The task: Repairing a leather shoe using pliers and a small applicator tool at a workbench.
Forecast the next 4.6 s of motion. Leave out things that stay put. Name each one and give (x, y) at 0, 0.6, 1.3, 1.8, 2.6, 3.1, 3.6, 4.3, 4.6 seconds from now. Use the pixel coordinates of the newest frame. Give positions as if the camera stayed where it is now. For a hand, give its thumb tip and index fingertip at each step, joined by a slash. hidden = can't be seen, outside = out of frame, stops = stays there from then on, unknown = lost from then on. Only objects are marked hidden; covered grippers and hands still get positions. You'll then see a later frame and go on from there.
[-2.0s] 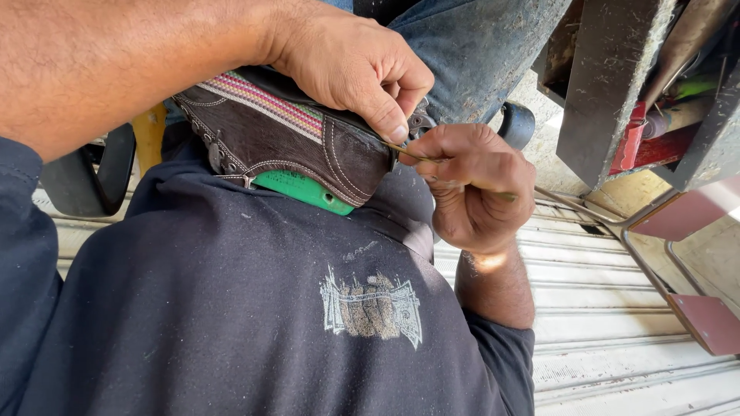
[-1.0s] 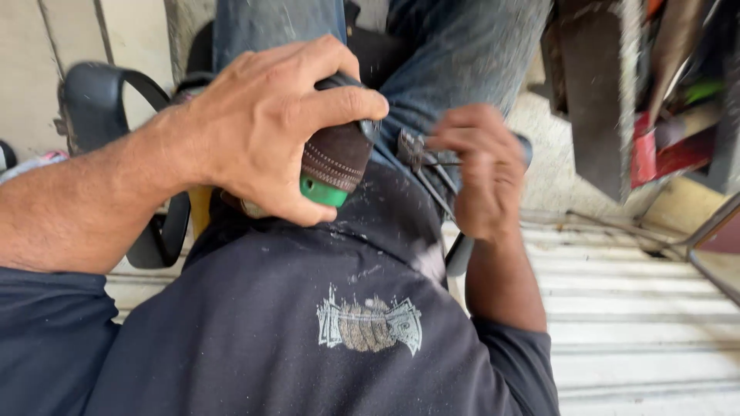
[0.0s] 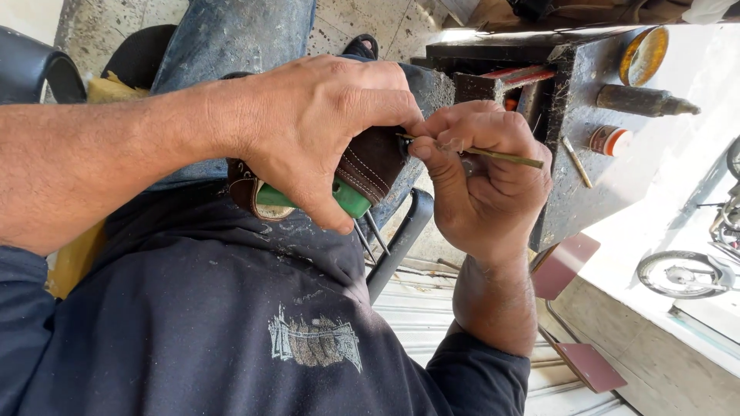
brown leather shoe on green last: (353, 171) (354, 165) (351, 157) (335, 132) (377, 123) (361, 136) (350, 127) (327, 113) (317, 106)
thin applicator stick: (472, 150) (484, 161) (482, 167) (475, 144) (602, 104) (545, 87) (533, 83) (484, 84) (459, 97)
left hand: (346, 228)/(412, 134) (347, 221)/(416, 136) (340, 212)/(419, 126) (324, 193)/(409, 105) (365, 119)/(494, 41) (351, 90)/(455, 44) (339, 71)/(443, 32) (300, 36)/(405, 5) (290, 21)/outside
right hand: (420, 139)/(453, 145) (430, 153)/(456, 160) (436, 156)/(458, 163) (433, 130)/(447, 141) (535, 76)/(559, 103) (481, 71)/(509, 94) (473, 68)/(502, 85) (439, 65)/(472, 85) (422, 74)/(447, 93)

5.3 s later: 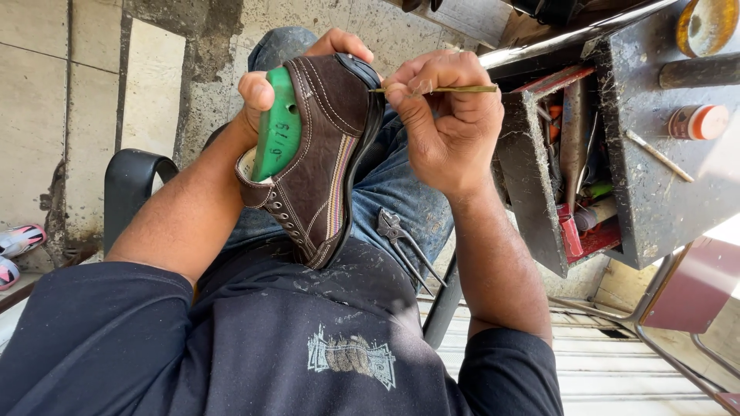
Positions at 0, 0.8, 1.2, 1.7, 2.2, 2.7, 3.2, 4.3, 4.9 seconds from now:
brown leather shoe on green last: (314, 156) (321, 161) (318, 157) (334, 150) (336, 189) (337, 223) (339, 200) (328, 209) (333, 207)
thin applicator stick: (434, 90) (413, 36) (440, 68) (425, 138) (423, 165) (420, 188) (397, 162) (337, 197) (340, 184)
left hand: (275, 99)/(366, 56) (293, 109)/(370, 63) (287, 98)/(374, 60) (316, 74)/(373, 58) unknown
right hand: (394, 86)/(422, 93) (371, 46)/(396, 42) (392, 73)/(422, 74) (402, 147)/(400, 134) (399, 189)/(411, 158) (414, 203)/(399, 162) (406, 175)/(377, 145) (314, 204)/(326, 200) (317, 192)/(327, 192)

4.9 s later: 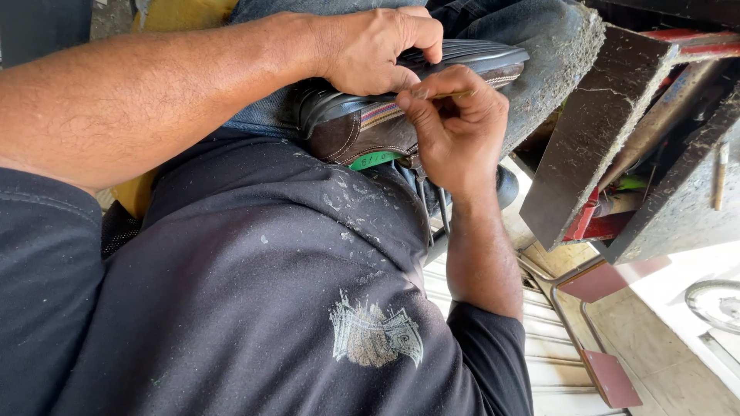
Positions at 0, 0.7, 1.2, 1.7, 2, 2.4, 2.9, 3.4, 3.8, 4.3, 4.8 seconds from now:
thin applicator stick: (434, 96) (443, 100) (476, 92) (523, 76) (504, 72) (476, 80) (454, 92) (410, 106) (397, 116) (481, 77) (464, 87)
right hand: (393, 93)/(411, 100) (413, 88)/(428, 99) (443, 73)/(454, 90) (493, 66)/(504, 71) (488, 72)/(494, 71) (461, 68)/(455, 75) (444, 76)/(440, 86) (394, 98)/(393, 103) (382, 108)/(387, 114) (458, 70)/(462, 81) (453, 71)/(451, 84)

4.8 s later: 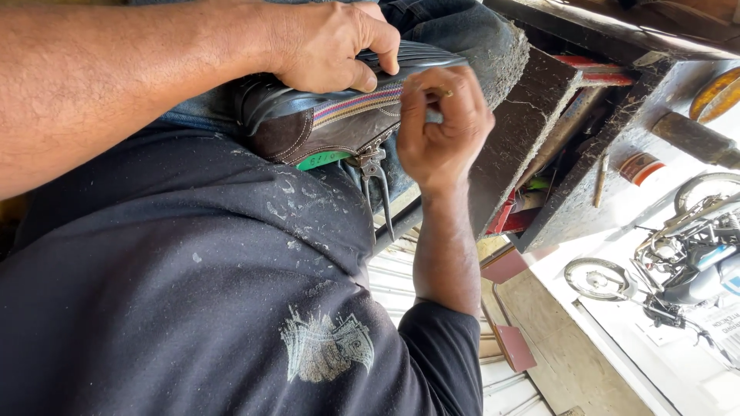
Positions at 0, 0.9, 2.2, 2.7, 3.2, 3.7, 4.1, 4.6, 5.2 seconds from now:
thin applicator stick: (432, 91) (360, 118) (519, 106) (495, 91) (503, 85) (521, 83) (530, 88) (518, 85) (485, 87)
left hand: (371, 88)/(390, 74) (370, 86)/(390, 76) (404, 135)/(452, 55) (406, 125)/(461, 50) (408, 124)/(462, 50) stops
right hand: (422, 74)/(420, 87) (347, 103)/(346, 115) (509, 98)/(521, 105) (479, 85)/(495, 91) (481, 78)/(494, 86) (495, 73)/(508, 82) (521, 76)/(533, 87) (510, 75)/(520, 83) (478, 73)/(478, 76)

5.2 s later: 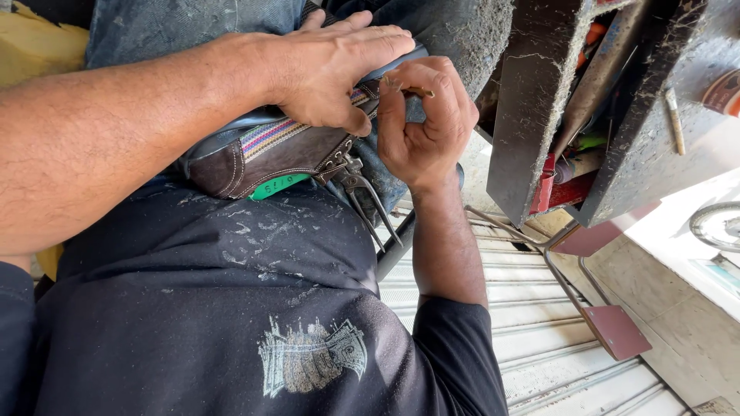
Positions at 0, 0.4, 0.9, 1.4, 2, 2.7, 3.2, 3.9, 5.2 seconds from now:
brown leather shoe on green last: (298, 134) (299, 134) (300, 134) (297, 135) (289, 120) (373, 149) (368, 149) (361, 151) (372, 151)
thin applicator stick: (407, 90) (400, 94) (407, 88) (465, 57) (523, 128) (586, 159) (580, 143) (578, 138) (572, 144)
left hand: (363, 133)/(412, 42) (364, 134)/(410, 48) (363, 136)/(413, 42) (364, 134)/(412, 41) (390, 76)/(407, 49) (464, 142)/(527, 100) (468, 134)/(528, 103) stops
right hand: (394, 77)/(394, 81) (384, 83)/(389, 89) (397, 77)/(406, 84) (447, 48)/(458, 56) (513, 116)/(528, 128) (564, 146)/(594, 160) (549, 125)/(583, 139) (543, 123)/(572, 135) (556, 124)/(574, 131)

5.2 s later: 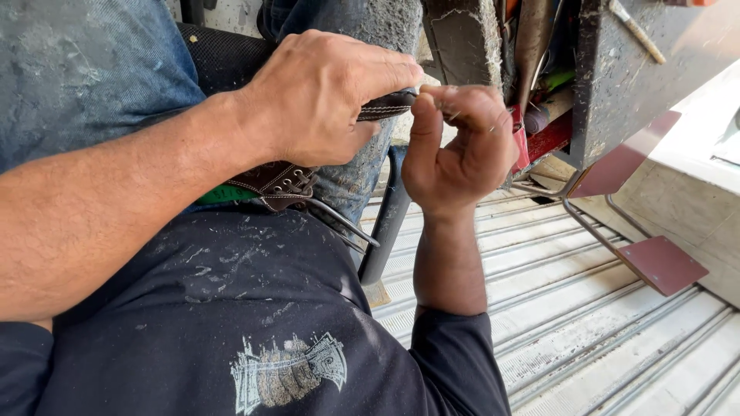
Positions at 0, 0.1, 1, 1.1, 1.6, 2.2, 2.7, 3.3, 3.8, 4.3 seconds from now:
brown leather shoe on green last: (280, 171) (275, 171) (273, 170) (273, 171) (280, 171) (318, 224) (146, 359) (101, 390) (117, 372) (41, 121)
thin applicator stick: (453, 113) (424, 130) (429, 107) (440, 103) (485, 78) hidden hidden (315, 413) (324, 368) hidden
left hand: (374, 126)/(423, 76) (372, 117)/(418, 78) (363, 113)/(401, 93) (364, 116)/(406, 89) (371, 127)/(418, 73) (327, 227)/(370, 196) (215, 355)/(179, 316) (147, 397)/(118, 331) (174, 372)/(145, 320) unknown
right hand: (431, 97)/(451, 100) (396, 104)/(410, 107) (401, 94)/(415, 99) (404, 93)/(419, 97) (456, 72)/(473, 77) (379, 238)/(367, 149) (356, 326)/(309, 244) outside/(297, 397) (268, 371)/(293, 355) (209, 207)/(173, 110)

